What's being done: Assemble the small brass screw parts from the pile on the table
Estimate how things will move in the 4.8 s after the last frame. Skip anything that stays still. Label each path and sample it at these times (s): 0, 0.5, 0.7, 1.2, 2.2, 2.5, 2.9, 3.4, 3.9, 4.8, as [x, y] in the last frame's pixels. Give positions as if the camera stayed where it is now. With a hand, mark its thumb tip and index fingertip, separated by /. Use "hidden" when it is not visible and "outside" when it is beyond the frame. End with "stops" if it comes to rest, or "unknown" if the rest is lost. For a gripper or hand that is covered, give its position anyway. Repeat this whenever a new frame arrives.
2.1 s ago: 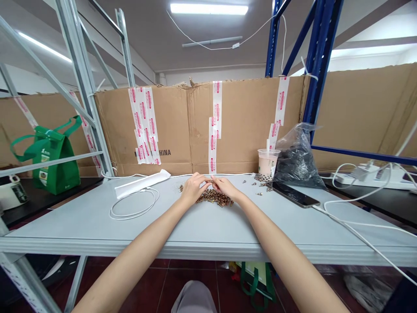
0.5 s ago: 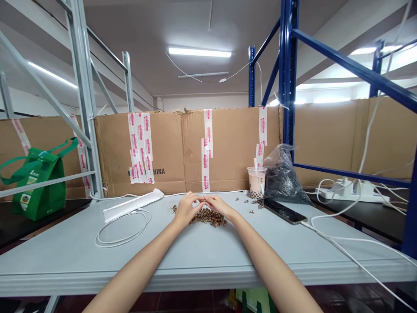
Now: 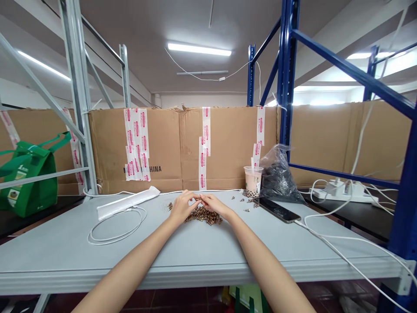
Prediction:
small brass screw: [199, 197] [213, 199] hidden hidden hidden hidden hidden hidden hidden hidden
small brass sleeve nut: [197, 197] [212, 199] hidden hidden hidden hidden hidden hidden hidden hidden
small brass screw: hidden hidden hidden hidden [186, 215] [187, 214] [188, 211] [193, 200] [195, 198] [196, 197]
small brass sleeve nut: hidden hidden hidden hidden hidden hidden [172, 201] [190, 199] [192, 198] [194, 198]
left hand: [199, 200]/[200, 199] [186, 199]/[186, 191] [168, 201]/[168, 197] [157, 205]/[156, 202] [162, 204]/[164, 204] [162, 204]/[164, 204] [174, 199]/[172, 201] [193, 198]/[193, 201] [193, 197]/[193, 201] [196, 198]/[198, 196]
right hand: [200, 193]/[204, 203] [212, 198]/[215, 201] [228, 200]/[231, 197] [189, 220]/[187, 220] [191, 215]/[191, 215] [192, 215]/[192, 215] [192, 210]/[193, 210] [196, 201]/[197, 201] [196, 198]/[198, 199] [196, 199]/[199, 197]

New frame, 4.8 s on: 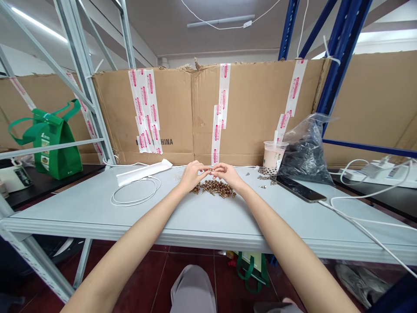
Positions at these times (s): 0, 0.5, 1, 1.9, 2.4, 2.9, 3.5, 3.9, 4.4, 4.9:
small brass screw: [212, 170] [212, 169] [211, 169] [210, 168] [208, 163] [209, 168] [226, 172] [233, 176] stops
small brass sleeve nut: [209, 170] [210, 169] [209, 169] [208, 168] [205, 163] [207, 168] [226, 172] [232, 176] stops
small brass screw: hidden hidden hidden hidden hidden hidden hidden hidden [203, 193] [205, 183]
left hand: [211, 172]/[213, 169] [211, 171]/[213, 169] [212, 173]/[213, 172] [213, 172]/[213, 171] [214, 173]/[214, 173] [214, 175]/[214, 174] [191, 168]/[188, 164] [175, 178]/[172, 174] [177, 182]/[176, 180] [188, 174]/[187, 174]
right hand: [211, 173]/[214, 170] [213, 168]/[216, 177] [213, 168]/[218, 178] [214, 167]/[219, 176] [214, 166]/[220, 176] [214, 166]/[220, 178] [228, 172]/[230, 176] [212, 181]/[210, 178] [206, 196]/[203, 194] [208, 183]/[206, 184]

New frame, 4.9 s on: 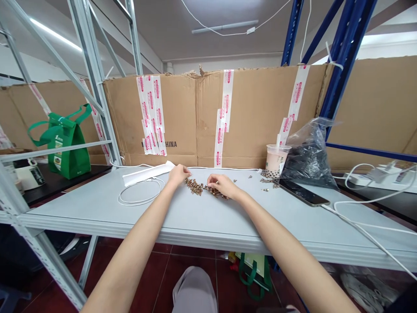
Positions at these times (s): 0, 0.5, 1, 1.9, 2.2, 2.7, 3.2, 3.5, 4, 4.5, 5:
small brass screw: [208, 184] [215, 175] [213, 176] [213, 171] stops
small brass sleeve nut: [190, 175] [209, 176] [210, 177] [210, 171] stops
left hand: [191, 176]/[190, 176] [212, 175]/[212, 178] [214, 176]/[214, 178] [213, 171]/[214, 169] [213, 172]/[214, 170] [213, 171]/[215, 169] [213, 171]/[213, 170] [213, 173]/[213, 172] [215, 175]/[215, 175] stops
right hand: [211, 185]/[209, 186] [214, 178]/[214, 178] [213, 176]/[215, 177] [214, 173]/[215, 169] [215, 172]/[215, 169] [215, 172]/[215, 169] [215, 172]/[216, 172] [215, 172]/[215, 178] [217, 171]/[220, 183] stops

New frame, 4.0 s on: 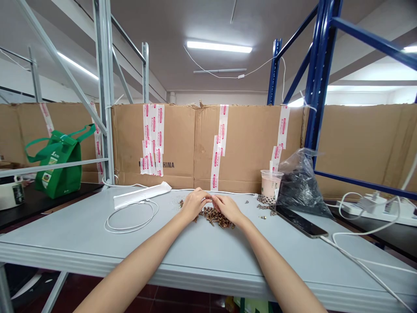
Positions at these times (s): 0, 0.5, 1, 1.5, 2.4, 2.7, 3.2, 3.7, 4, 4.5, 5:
left hand: [212, 200]/[212, 200] [213, 201]/[212, 200] [212, 201]/[212, 201] [212, 201]/[212, 199] [212, 202]/[212, 201] [213, 202]/[212, 202] [212, 202]/[212, 201] [212, 203]/[212, 201] [212, 203]/[212, 201] [212, 204]/[212, 199] [189, 196]/[187, 195]
right hand: [214, 196]/[216, 208] [214, 195]/[216, 206] [213, 196]/[215, 206] [212, 196]/[215, 205] [212, 197]/[215, 206] [213, 196]/[215, 207] [213, 197]/[215, 207] [213, 196]/[214, 206] [212, 198]/[215, 206] [212, 199]/[214, 205] [236, 203]/[240, 204]

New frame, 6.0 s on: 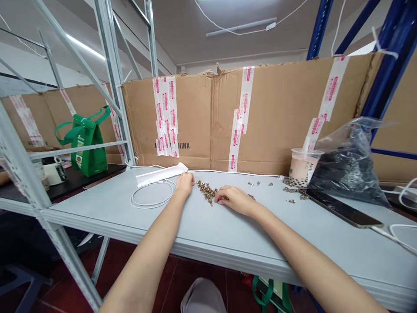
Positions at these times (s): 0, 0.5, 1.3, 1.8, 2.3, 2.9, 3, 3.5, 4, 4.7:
small brass screw: hidden hidden hidden [220, 196] [228, 184] stops
small brass sleeve nut: hidden [205, 175] [215, 178] [220, 181] [224, 183] [225, 185] [224, 183] stops
left hand: [192, 182]/[193, 182] [206, 177]/[208, 176] [217, 178]/[216, 177] [221, 181]/[220, 180] [226, 188]/[223, 185] [226, 187]/[226, 186] [227, 187]/[226, 185] [228, 183]/[227, 183] [227, 182]/[226, 181] [229, 185]/[228, 184]
right hand: [219, 201]/[216, 202] [220, 202]/[218, 202] [224, 196]/[219, 192] [223, 200]/[221, 201] [231, 185]/[229, 185] [228, 185]/[227, 185] [228, 184]/[228, 183] [228, 184]/[227, 185] [229, 182]/[227, 186] [230, 183]/[230, 189]

